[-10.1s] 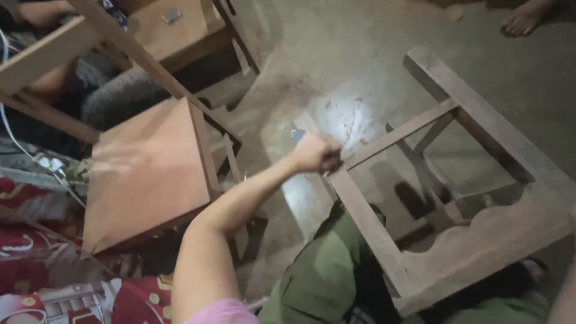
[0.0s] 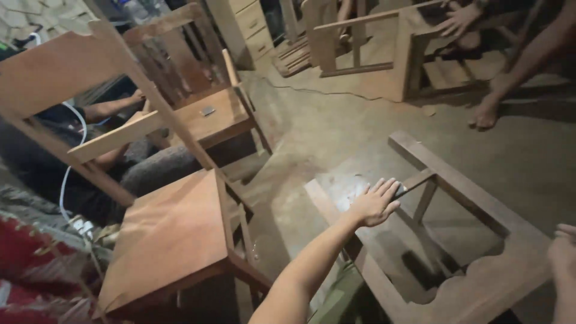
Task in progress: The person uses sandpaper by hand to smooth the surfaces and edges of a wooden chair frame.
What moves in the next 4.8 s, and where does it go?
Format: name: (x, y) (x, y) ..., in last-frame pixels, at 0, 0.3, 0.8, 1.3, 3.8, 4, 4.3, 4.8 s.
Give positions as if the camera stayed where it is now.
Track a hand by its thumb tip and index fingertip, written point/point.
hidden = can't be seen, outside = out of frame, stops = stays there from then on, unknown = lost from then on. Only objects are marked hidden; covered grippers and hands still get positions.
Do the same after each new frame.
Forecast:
dark sandpaper piece: (392, 193) (394, 200) (402, 194) (470, 178) (444, 151) (440, 137) (426, 132) (448, 142)
wooden chair frame with scalloped apron: (450, 252) (459, 244) (457, 245) (444, 256) (456, 237) (448, 239) (432, 239) (434, 239)
left hand: (397, 204)/(396, 183) (394, 210)/(404, 192) (398, 206)/(408, 188) (446, 176)/(466, 167) (461, 153)/(447, 146) (459, 152)/(453, 133) (435, 143)/(444, 129) (459, 154)/(458, 140)
right hand: (562, 233)/(561, 219) outside/(573, 220) outside outside outside/(565, 226) outside outside outside

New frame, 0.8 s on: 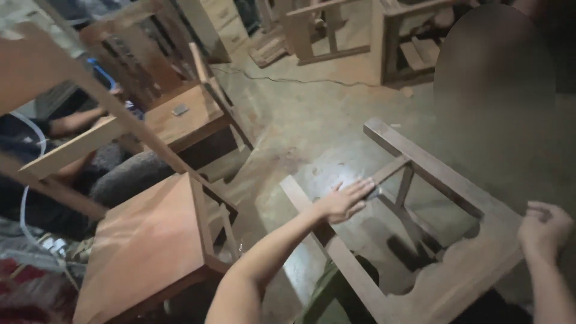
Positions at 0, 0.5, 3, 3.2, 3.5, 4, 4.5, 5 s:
dark sandpaper piece: (369, 189) (433, 169) (409, 143) (406, 129) (392, 124) (413, 134) (478, 183) (491, 187)
wooden chair frame with scalloped apron: (423, 234) (411, 245) (425, 223) (416, 228) (399, 230) (401, 230) (396, 225) (398, 227)
left hand: (366, 201)/(375, 182) (411, 167)/(429, 158) (425, 144)/(412, 138) (423, 143)/(417, 125) (401, 135)/(409, 120) (423, 145)/(422, 131) (477, 185)/(477, 168) (493, 192)/(491, 174)
right hand: (536, 222)/(527, 205) (548, 229)/(534, 210) (533, 205)/(520, 207) (536, 215)/(546, 200) (532, 212)/(544, 193) (539, 212)/(552, 197) (537, 205)/(550, 197) (554, 201)/(557, 196)

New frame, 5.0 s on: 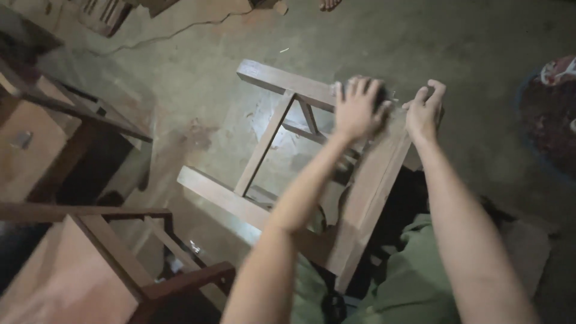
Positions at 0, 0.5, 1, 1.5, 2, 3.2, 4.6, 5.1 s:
dark sandpaper piece: (375, 97) (288, 79) (340, 100) (385, 108) (327, 85) (379, 102) (392, 104) (387, 101)
wooden chair frame with scalloped apron: (315, 173) (319, 177) (313, 174) (310, 171) (317, 172) (314, 167) (332, 150) (330, 154)
left hand: (379, 102)/(371, 84) (311, 91)/(303, 70) (340, 107)/(338, 88) (388, 121)/(384, 94) (345, 90)/(335, 76) (398, 113)/(391, 90) (400, 109)/(389, 105) (403, 115)/(399, 99)
right hand: (426, 90)/(428, 82) (429, 90)/(431, 83) (436, 87)/(429, 84) (438, 91)/(431, 86) (441, 91)/(435, 85) (439, 85)/(436, 86) (427, 85)/(424, 90) (433, 78)/(425, 87)

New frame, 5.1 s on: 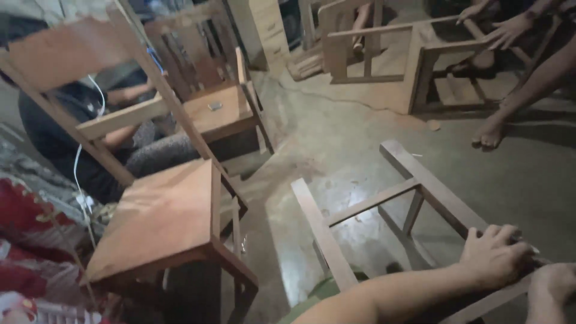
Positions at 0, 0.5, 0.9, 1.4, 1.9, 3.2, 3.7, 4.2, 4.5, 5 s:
dark sandpaper piece: (515, 245) (497, 266) (509, 264) (491, 270) (489, 244) (497, 232) (500, 219) (487, 213) (506, 230) (493, 212)
wooden chair frame with scalloped apron: (414, 261) (409, 258) (411, 260) (406, 255) (395, 248) (409, 245) (429, 251) (433, 262) (430, 260) (418, 257)
left hand: (527, 267)/(529, 252) (492, 289)/(527, 271) (518, 282)/(534, 265) (509, 276)/(522, 269) (498, 248)/(507, 235) (509, 245)/(514, 225) (524, 248)/(529, 233) (505, 225)/(517, 214) (553, 258)/(550, 247) (506, 235)/(510, 221)
right hand: outside/(564, 270) (559, 265)/outside (575, 263)/(550, 264) (572, 256)/(554, 260) (573, 260)/outside (526, 252)/(565, 254) outside outside outside (551, 263)/outside

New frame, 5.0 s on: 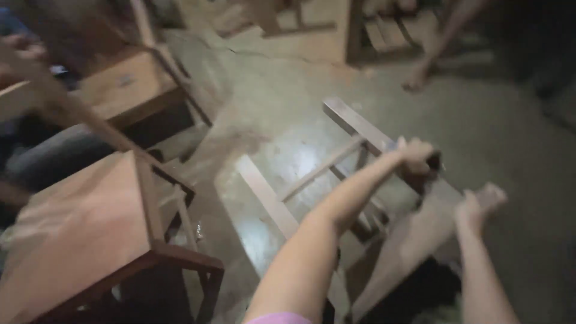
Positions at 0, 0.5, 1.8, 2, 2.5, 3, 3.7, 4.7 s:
dark sandpaper piece: (425, 159) (440, 172) (428, 172) (428, 173) (406, 152) (421, 172) (451, 184) (381, 152)
wooden chair frame with scalloped apron: (364, 212) (351, 214) (351, 210) (350, 210) (352, 213) (349, 220) (356, 215) (355, 208)
left hand: (437, 179)/(439, 164) (454, 192)/(457, 171) (437, 195)/(439, 168) (435, 192)/(440, 165) (417, 170)/(416, 155) (433, 190)/(435, 171) (456, 195)/(457, 182) (404, 162)/(402, 148)
right hand: (470, 196)/(492, 191) (493, 196)/(492, 193) (491, 192)/(492, 191) (492, 192)/(493, 190) (492, 194)/(488, 192) (493, 192)/(488, 192) (494, 194)/(490, 193) (486, 187)/(478, 182)

